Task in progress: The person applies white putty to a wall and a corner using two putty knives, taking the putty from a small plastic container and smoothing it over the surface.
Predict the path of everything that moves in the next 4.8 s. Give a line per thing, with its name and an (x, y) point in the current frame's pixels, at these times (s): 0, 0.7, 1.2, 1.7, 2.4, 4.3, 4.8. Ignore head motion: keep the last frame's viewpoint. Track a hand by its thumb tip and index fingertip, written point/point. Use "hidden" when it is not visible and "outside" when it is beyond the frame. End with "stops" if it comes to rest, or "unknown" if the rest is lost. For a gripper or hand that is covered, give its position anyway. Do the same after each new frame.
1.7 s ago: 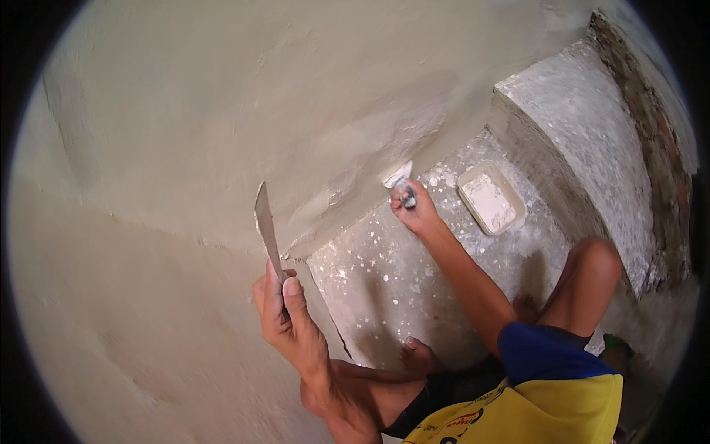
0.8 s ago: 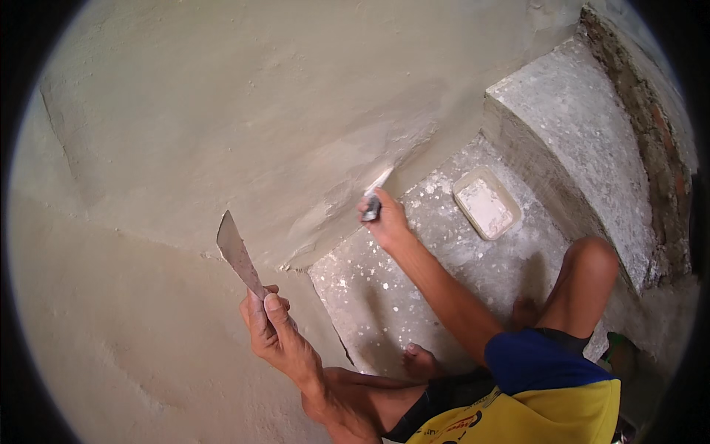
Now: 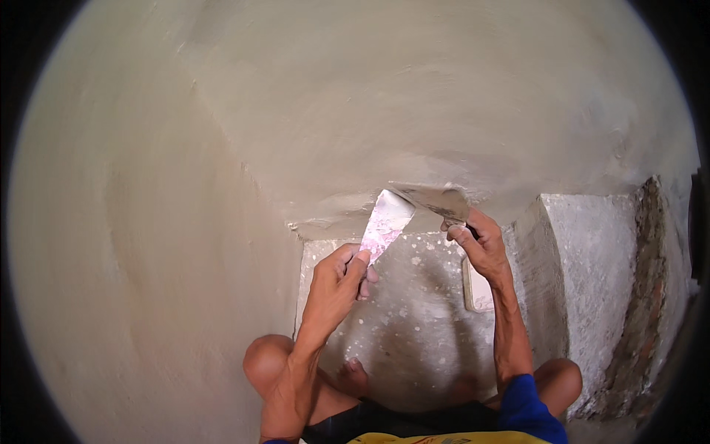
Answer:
narrow pink-stained putty knife: (375, 239) (386, 240) (345, 264) (361, 234) (355, 238) (350, 234) (360, 241)
wide putty knife with dark handle: (444, 206) (440, 217) (463, 246) (441, 219) (397, 229) (395, 201) (491, 175)
left hand: (361, 249)/(369, 258) (375, 257)/(381, 259) (332, 271)/(350, 252) (344, 259)/(353, 231) (337, 262)/(345, 236) (334, 259)/(340, 230) (337, 268)/(347, 236)
right hand: (447, 229)/(442, 221) (453, 231)/(449, 218) (466, 259)/(456, 262) (430, 225)/(449, 214) (387, 230)/(408, 220) (389, 217)/(417, 196) (509, 191)/(511, 174)

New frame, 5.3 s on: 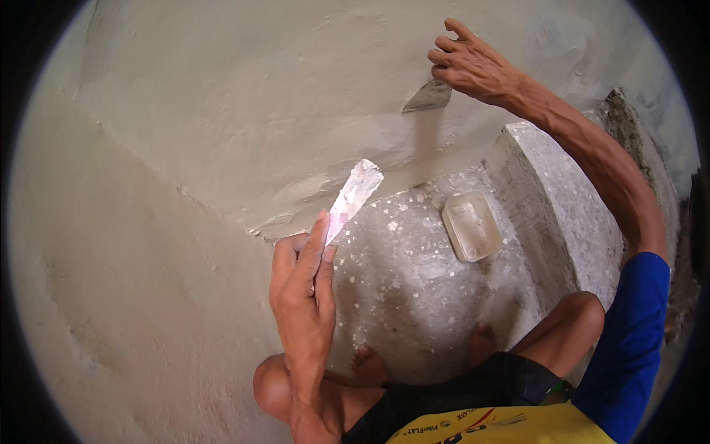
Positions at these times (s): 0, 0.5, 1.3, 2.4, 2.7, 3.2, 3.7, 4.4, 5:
narrow pink-stained putty knife: (338, 220) (292, 225) (314, 219) (292, 223) (274, 227) (277, 230) (275, 232) (286, 233) (295, 235)
wide putty knife with dark handle: (433, 92) (466, 74) (454, 99) (423, 146) (425, 174) (401, 181) (403, 173) (430, 157) (412, 172)
left hand: (324, 253)/(322, 215) (288, 260)/(279, 223) (305, 254)/(300, 218) (289, 261)/(280, 228) (278, 265)/(266, 233) (277, 267)/(267, 231) (279, 267)/(267, 232) (289, 269)/(277, 237) (300, 269)/(288, 236)
right hand: (448, 73)/(445, 72) (496, 80)/(500, 72) (477, 108)/(484, 101) (421, 172)/(433, 144) (421, 200)/(433, 171) (402, 206)/(411, 177) (404, 198)/(412, 169) (423, 182)/(436, 158) (421, 200)/(426, 172)

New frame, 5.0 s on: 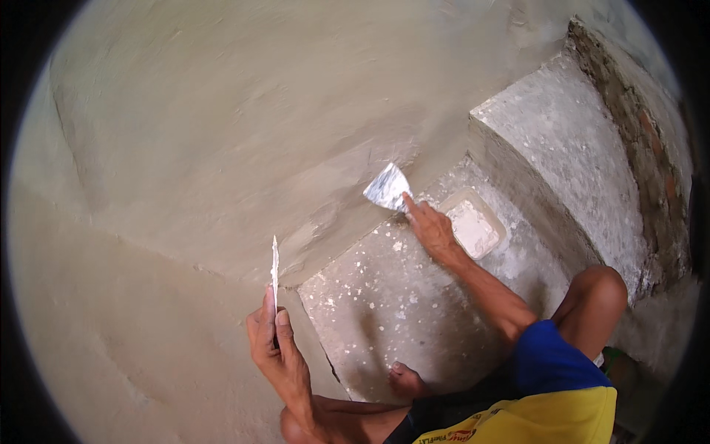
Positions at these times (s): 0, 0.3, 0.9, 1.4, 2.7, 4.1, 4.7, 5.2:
narrow pink-stained putty knife: (275, 287) (284, 282) (292, 278) (302, 271) (357, 271) (367, 263) (346, 275) (339, 271)
wide putty knife with dark handle: (394, 193) (393, 158) (441, 154) (387, 195) (396, 230) (413, 221) (412, 242) (401, 251)
left hand: (284, 312)/(271, 289) (288, 310)/(276, 286) (295, 306)/(283, 282) (302, 300)/(293, 276) (355, 275)/(368, 284) (358, 276)/(370, 283) (335, 292)/(346, 264) (329, 290)/(336, 266)
right hand: (412, 215)/(406, 188) (425, 179)/(405, 156) (440, 165)/(443, 149) (393, 215)/(396, 194) (417, 237)/(403, 218) (421, 227)/(418, 221) (427, 241)/(429, 252) (417, 246)/(423, 262)

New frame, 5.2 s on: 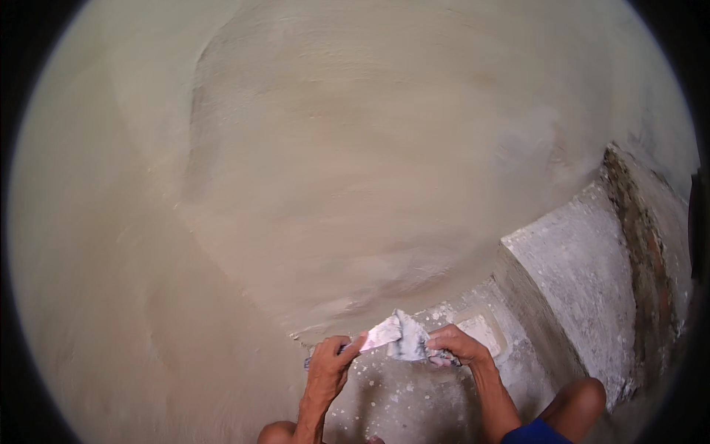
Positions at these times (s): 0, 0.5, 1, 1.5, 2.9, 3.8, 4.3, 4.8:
narrow pink-stained putty knife: (364, 342) (365, 347) (365, 349) (380, 348) (394, 349) (390, 350) (399, 345) (341, 321)
wide putty knife with dark handle: (415, 341) (417, 342) (471, 303) (495, 167) (518, 165) (504, 193) (496, 212) (463, 292)
left hand: (349, 354)/(364, 337) (351, 360)/(368, 342) (351, 360)/(367, 342) (372, 360)/(384, 341) (380, 363)/(391, 346) (379, 364)/(389, 346) (381, 360)/(392, 343) (343, 338)/(347, 330)
right hand: (429, 339)/(430, 353) (432, 342)/(434, 355) (472, 307)/(463, 321) (491, 196)/(501, 171) (509, 172)/(511, 164) (502, 204)/(506, 185) (491, 225)/(490, 210) (470, 301)/(465, 302)

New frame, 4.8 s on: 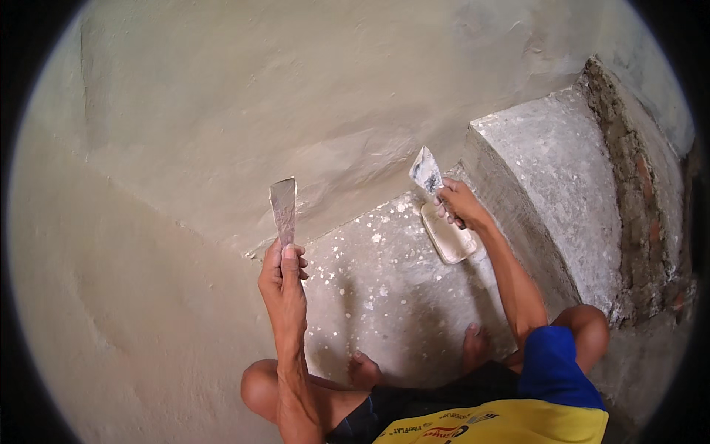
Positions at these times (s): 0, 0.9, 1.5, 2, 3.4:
narrow pink-stained putty knife: (286, 228) (284, 251) (413, 226) (426, 264) (428, 281)
wide putty knife with dark handle: (432, 181) (419, 184) (458, 219) (464, 241) (455, 260)
small plastic putty container: (449, 231) (449, 231) (449, 231) (449, 231) (452, 254)
left hand: (290, 249)/(296, 238) (286, 265)/(298, 265) (427, 239)/(421, 238) (443, 264)/(434, 256) (444, 281)/(440, 281)
right hand: (441, 190)/(434, 192) (425, 194)/(418, 194) (474, 218)/(477, 214) (480, 236)/(481, 235) (465, 263)/(469, 268)

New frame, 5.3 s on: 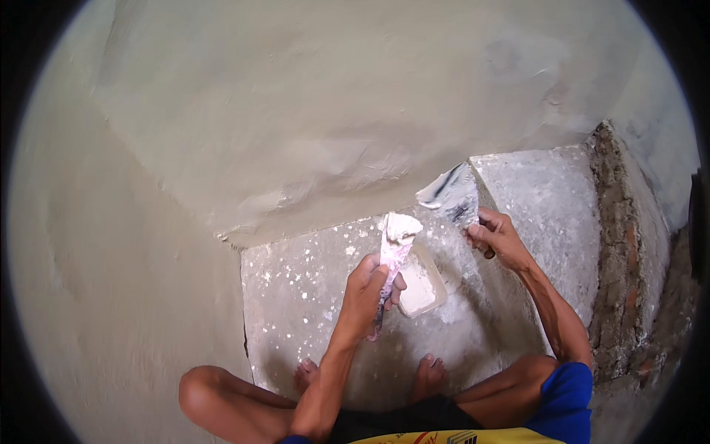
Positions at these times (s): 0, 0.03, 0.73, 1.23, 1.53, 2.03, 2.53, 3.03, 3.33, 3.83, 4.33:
narrow pink-stained putty knife: (390, 264) (392, 266) (401, 266) (392, 262) (381, 239) (443, 25) hidden hidden hidden hidden hidden
wide putty knife with dark handle: (458, 201) (457, 203) (438, 224) (458, 202) (473, 202) (515, 2) hidden hidden hidden hidden hidden
left hand: (390, 264)/(401, 267) (387, 265)/(398, 267) (394, 271)/(404, 269) (386, 264)/(398, 262) (380, 235)/(394, 229) (434, 0)/(457, 31) unknown
right hand: (469, 230)/(464, 226) (470, 227)/(464, 229) (455, 239)/(445, 220) (476, 218)/(470, 208) (506, 226)/(482, 195) (610, 57)/(544, 1) unknown

